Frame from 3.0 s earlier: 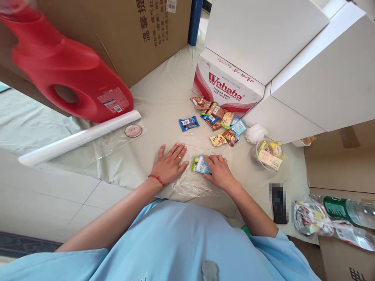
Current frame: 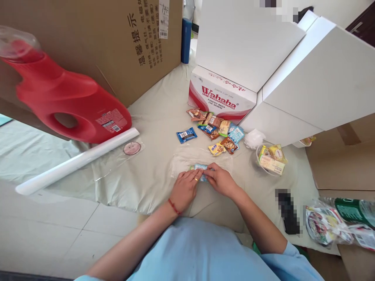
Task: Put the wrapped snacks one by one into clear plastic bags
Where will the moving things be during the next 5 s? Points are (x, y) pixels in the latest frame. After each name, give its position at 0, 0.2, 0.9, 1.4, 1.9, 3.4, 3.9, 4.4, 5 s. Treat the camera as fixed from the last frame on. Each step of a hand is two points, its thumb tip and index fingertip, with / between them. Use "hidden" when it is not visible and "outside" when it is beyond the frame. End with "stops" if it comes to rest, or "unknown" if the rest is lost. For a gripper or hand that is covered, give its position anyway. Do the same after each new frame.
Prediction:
green-edged cracker pack: (198, 173) (202, 174) (200, 172) (198, 173) (202, 172) (199, 169) (212, 189) (269, 152) (269, 153)
light blue snack packet: (201, 171) (205, 174) (202, 170) (200, 172) (204, 171) (202, 168) (224, 186) hidden hidden
clear plastic wrap sheet: (199, 165) (201, 166) (199, 168) (202, 175) (205, 174) (199, 169) (213, 189) (269, 152) (269, 153)
left hand: (195, 182)/(205, 174) (196, 180)/(205, 173) (193, 182)/(204, 177) (183, 169)/(169, 158) (206, 184)/(206, 179) (182, 190)/(186, 183) (216, 191)/(209, 178) (186, 190)/(185, 185) (178, 192)/(180, 190)
right hand: (208, 174)/(202, 171) (209, 157)/(207, 150) (207, 181)/(196, 177) (200, 184)/(189, 176) (205, 188)/(196, 185) (197, 175)/(198, 172) (218, 190)/(218, 176) (278, 148)/(280, 143) (277, 147)/(276, 143)

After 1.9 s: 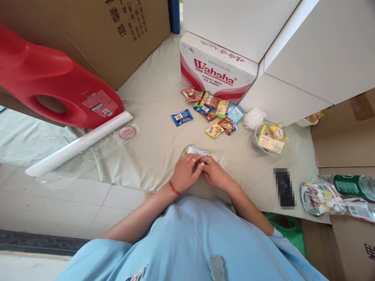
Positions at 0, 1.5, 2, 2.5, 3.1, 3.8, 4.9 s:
green-edged cracker pack: (197, 153) (195, 150) (208, 168) (268, 131) stops
light blue snack packet: (199, 151) (197, 149) (218, 165) hidden hidden hidden hidden
clear plastic wrap sheet: (201, 155) (195, 150) (209, 169) (268, 131) stops
clear plastic wrap sheet: hidden hidden hidden hidden hidden (255, 116) (218, 170)
left hand: (201, 164)/(202, 159) (178, 170)/(181, 164) (211, 170)/(204, 159) (183, 170)/(182, 166) (175, 172)/(178, 170) (176, 172)/(179, 170) (205, 162)/(199, 166)
right hand: (201, 168)/(193, 166) (193, 157)/(195, 154) (213, 169)/(213, 156) (278, 126)/(281, 121) (276, 126)/(276, 122) (266, 107)/(266, 109) (233, 160)/(233, 159)

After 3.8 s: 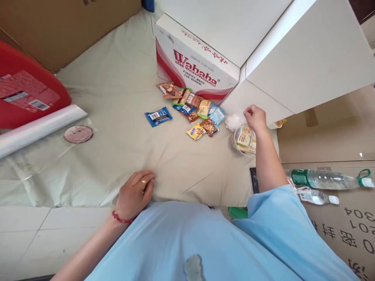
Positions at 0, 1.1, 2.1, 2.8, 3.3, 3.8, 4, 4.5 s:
clear plastic wrap sheet: (236, 120) (201, 177) (196, 177) (191, 167) (181, 150) (191, 155) (192, 155) (184, 164)
left hand: (152, 181)/(157, 179) (187, 171)/(181, 174) (191, 171)/(183, 176) (159, 166)/(151, 169) (169, 155)/(162, 160) (177, 164)/(169, 166) (178, 170)/(170, 164) (172, 162)/(169, 167)
right hand: (245, 113)/(245, 114) (215, 165)/(215, 163) (197, 176)/(201, 177) (226, 165)/(226, 166) (195, 184)/(194, 187) (192, 178)/(187, 178) (201, 165)/(201, 161) (199, 150)/(197, 152)

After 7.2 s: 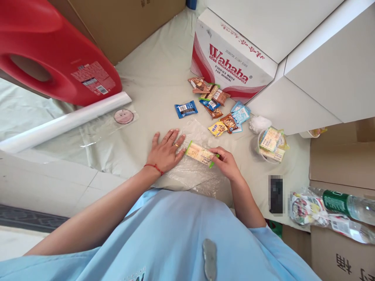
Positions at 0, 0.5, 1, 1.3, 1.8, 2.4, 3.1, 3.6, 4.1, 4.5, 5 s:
clear plastic wrap sheet: (199, 162) (199, 162) (199, 162) (199, 162) (199, 162) (199, 162) (199, 162) (199, 162) (203, 151) (205, 152) (200, 151)
green-edged cracker pack: (200, 154) (196, 163) (201, 154) (201, 156) (201, 156) (201, 156) (201, 156) (201, 156) (201, 156) (201, 156) (204, 157)
light blue snack packet: (241, 114) (241, 114) (241, 114) (241, 114) (252, 124) (199, 156) (201, 155) (204, 155) stops
left hand: (184, 149)/(186, 136) (182, 147)/(186, 135) (182, 147)/(185, 135) (182, 147)/(185, 135) (183, 148)/(185, 135) (183, 148)/(184, 136) (181, 148)/(184, 136) (167, 166)/(183, 160) (174, 143)/(173, 144) (173, 143)/(175, 137) (200, 157)/(205, 155)
right hand: (210, 156)/(206, 152) (196, 171)/(194, 160) (200, 158)/(200, 149) (244, 122)/(251, 119) (256, 129)/(255, 126) (204, 151)/(201, 149) (196, 164)/(200, 151) (210, 192)/(208, 184) (224, 165)/(220, 166) (232, 148)/(229, 148) (219, 142)/(218, 134)

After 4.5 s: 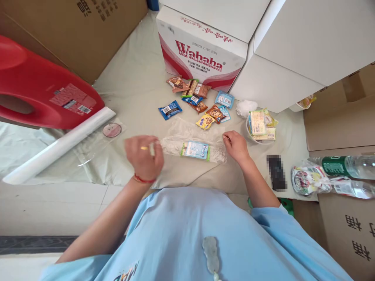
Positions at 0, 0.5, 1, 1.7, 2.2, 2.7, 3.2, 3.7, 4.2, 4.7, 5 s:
clear plastic wrap sheet: (193, 145) (192, 146) (195, 149) (189, 148) (202, 149) (202, 152) (192, 149) (184, 149) (196, 158) (278, 132) (267, 124)
green-edged cracker pack: (195, 151) (197, 151) (199, 151) (193, 150) (200, 149) (196, 150) (191, 149) (184, 149) (195, 158) (278, 132) (267, 124)
light blue snack packet: (197, 150) (200, 150) (201, 150) (196, 148) (203, 150) (200, 150) (195, 147) (189, 149) (203, 163) hidden hidden
left hand: (160, 143)/(162, 138) (193, 152)/(198, 149) (194, 152)/(198, 150) (170, 130)/(164, 127) (198, 149)/(199, 150) (198, 166)/(201, 150) (199, 167)/(204, 154) (176, 163)/(180, 165) (193, 160)/(188, 151) (200, 158)/(194, 154) (192, 161)/(189, 158)
right hand: (222, 137)/(219, 138) (209, 134)/(207, 127) (204, 137)/(204, 135) (204, 158)/(191, 153) (203, 160)/(195, 158) (218, 157)/(222, 152) (198, 146)/(200, 147) (184, 159)/(189, 148) (198, 151)/(194, 154) (286, 134)/(290, 125) (271, 125)/(269, 120)

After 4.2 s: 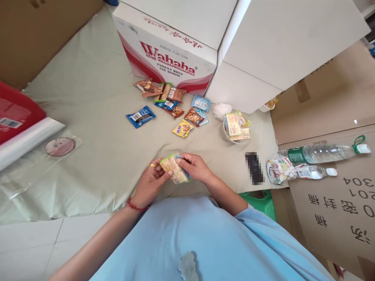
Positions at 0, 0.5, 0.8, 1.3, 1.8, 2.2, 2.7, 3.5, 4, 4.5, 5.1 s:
green-edged cracker pack: (233, 124) (233, 124) (233, 124) (233, 124) (233, 124) (233, 131) (237, 130) (268, 110) (269, 103) stops
clear plastic wrap sheet: (233, 124) (233, 124) (233, 124) (233, 124) (233, 124) (233, 131) (237, 130) (268, 110) (269, 103) stops
clear plastic wrap sheet: (174, 168) (254, 132) (244, 124) (244, 122) (245, 126) (246, 130) (252, 130) (278, 109) (278, 101) stops
green-edged cracker pack: (174, 168) (254, 132) (244, 124) (244, 122) (245, 126) (246, 130) (252, 130) (278, 109) (278, 101) stops
clear plastic bowl of snacks: (236, 128) (236, 128) (236, 128) (236, 128) (233, 135) (236, 135) (242, 134) (271, 112) (271, 105) stops
left hand: (171, 170)/(167, 159) (180, 166)/(174, 162) (171, 170)/(168, 167) (170, 171)/(171, 168) (170, 172)/(173, 169) (171, 172)/(173, 169) (146, 171)/(149, 170) (130, 181)/(131, 167) (130, 182)/(130, 169) (130, 180)/(128, 169) (135, 173)/(135, 170)
right hand: (177, 159)/(173, 162) (258, 133)/(260, 125) (246, 126)/(244, 121) (236, 117)/(240, 108) (233, 122)/(234, 124) (242, 130)/(241, 125) (238, 147)/(236, 147) (265, 122)/(265, 120) (262, 112)/(264, 110) (258, 115)/(256, 112) (233, 127)/(234, 130)

